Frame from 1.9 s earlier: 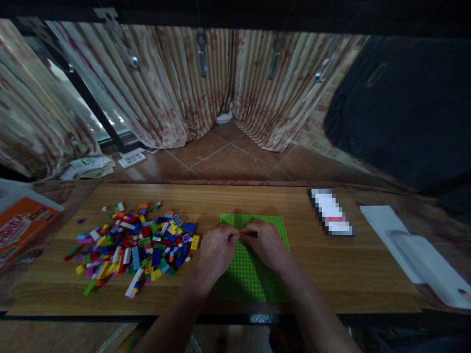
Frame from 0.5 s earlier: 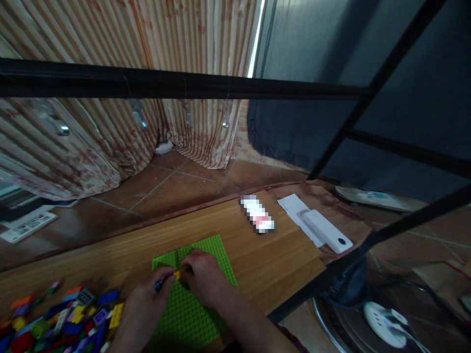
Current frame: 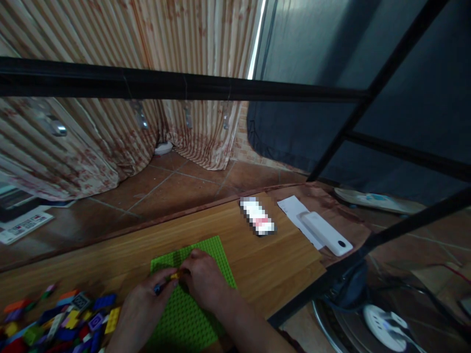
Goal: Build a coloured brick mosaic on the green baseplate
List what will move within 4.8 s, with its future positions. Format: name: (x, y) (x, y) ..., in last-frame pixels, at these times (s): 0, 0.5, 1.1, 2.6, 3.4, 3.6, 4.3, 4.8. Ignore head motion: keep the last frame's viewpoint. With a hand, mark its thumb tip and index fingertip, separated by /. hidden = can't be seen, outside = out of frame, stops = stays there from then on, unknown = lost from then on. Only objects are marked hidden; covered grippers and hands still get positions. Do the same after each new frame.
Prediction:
small light blue brick: (158, 288) (159, 288) (160, 287) (196, 264) (187, 277) stops
left hand: (174, 279)/(176, 275) (174, 279)/(177, 275) (175, 279)/(179, 277) (169, 269)/(174, 257) (175, 288)/(184, 264) stops
right hand: (183, 276)/(178, 279) (182, 275)/(179, 281) (182, 276)/(180, 278) (195, 266)/(193, 267) (190, 277)/(184, 280) (190, 280)/(184, 284) (191, 281)/(184, 285) (191, 277)/(187, 280)

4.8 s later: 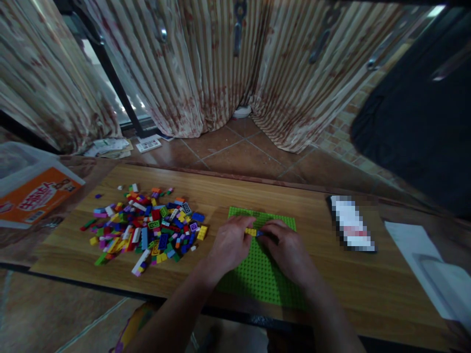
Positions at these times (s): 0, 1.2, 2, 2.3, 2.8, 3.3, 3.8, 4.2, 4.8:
left hand: (246, 235)/(256, 221) (247, 234)/(258, 221) (249, 224)/(250, 216) (247, 223)/(248, 215) (248, 223)/(248, 214) (253, 229)/(254, 229) (249, 229)/(256, 230) (254, 232)/(260, 232) (193, 218)/(207, 214)

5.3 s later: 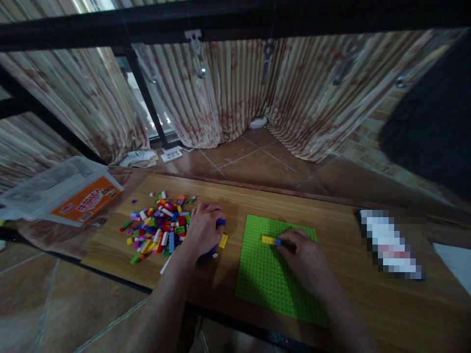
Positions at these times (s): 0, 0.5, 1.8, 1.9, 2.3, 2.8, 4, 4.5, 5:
dark blue brick: (221, 223) (269, 235) (287, 242) (287, 243) (287, 243) (289, 244) (287, 244) (288, 244) hidden
left hand: (219, 225)/(226, 223) (265, 240)/(274, 224) (267, 241)/(277, 231) (267, 242)/(277, 230) (268, 243)/(278, 233) (280, 260)/(284, 244) (278, 254)/(281, 236) (263, 238)/(268, 222) (274, 234)/(274, 217)
right hand: (280, 245)/(277, 245) (272, 242)/(270, 230) (291, 245)/(284, 243) (289, 246)/(282, 243) (289, 246)/(281, 244) (287, 245)/(279, 247) (300, 242)/(294, 237) (296, 235)/(292, 237) (271, 229)/(263, 229)

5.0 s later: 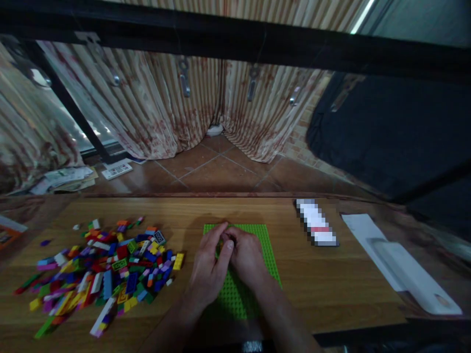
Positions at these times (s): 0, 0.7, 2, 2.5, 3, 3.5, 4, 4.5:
left hand: (227, 243)/(227, 225) (246, 260)/(237, 225) (253, 263)/(239, 221) (248, 259)/(232, 218) (250, 266)/(234, 224) (245, 266)/(232, 224) (253, 267)/(236, 222) (256, 263)/(241, 223)
right hand: (225, 238)/(219, 240) (224, 242)/(220, 245) (227, 232)/(223, 233) (228, 223)/(223, 228) (230, 230)/(223, 233) stops

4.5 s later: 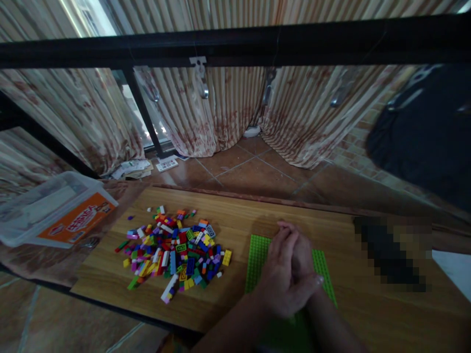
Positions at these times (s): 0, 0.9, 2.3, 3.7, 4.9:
yellow brick: (227, 258) (227, 258) (259, 244) (272, 264) (270, 260)
left hand: (315, 279)/(296, 231) (226, 215)/(229, 213) (225, 219)/(227, 217) (265, 266)/(271, 250) (265, 267)/(267, 259)

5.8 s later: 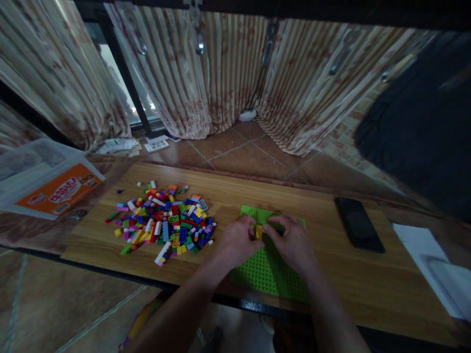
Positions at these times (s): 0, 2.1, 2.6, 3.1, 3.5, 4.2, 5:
small purple brick: (210, 222) (210, 222) (232, 215) (256, 207) (295, 219) (285, 224) (285, 224)
right hand: (266, 225)/(268, 223) (217, 227)/(214, 224) unknown

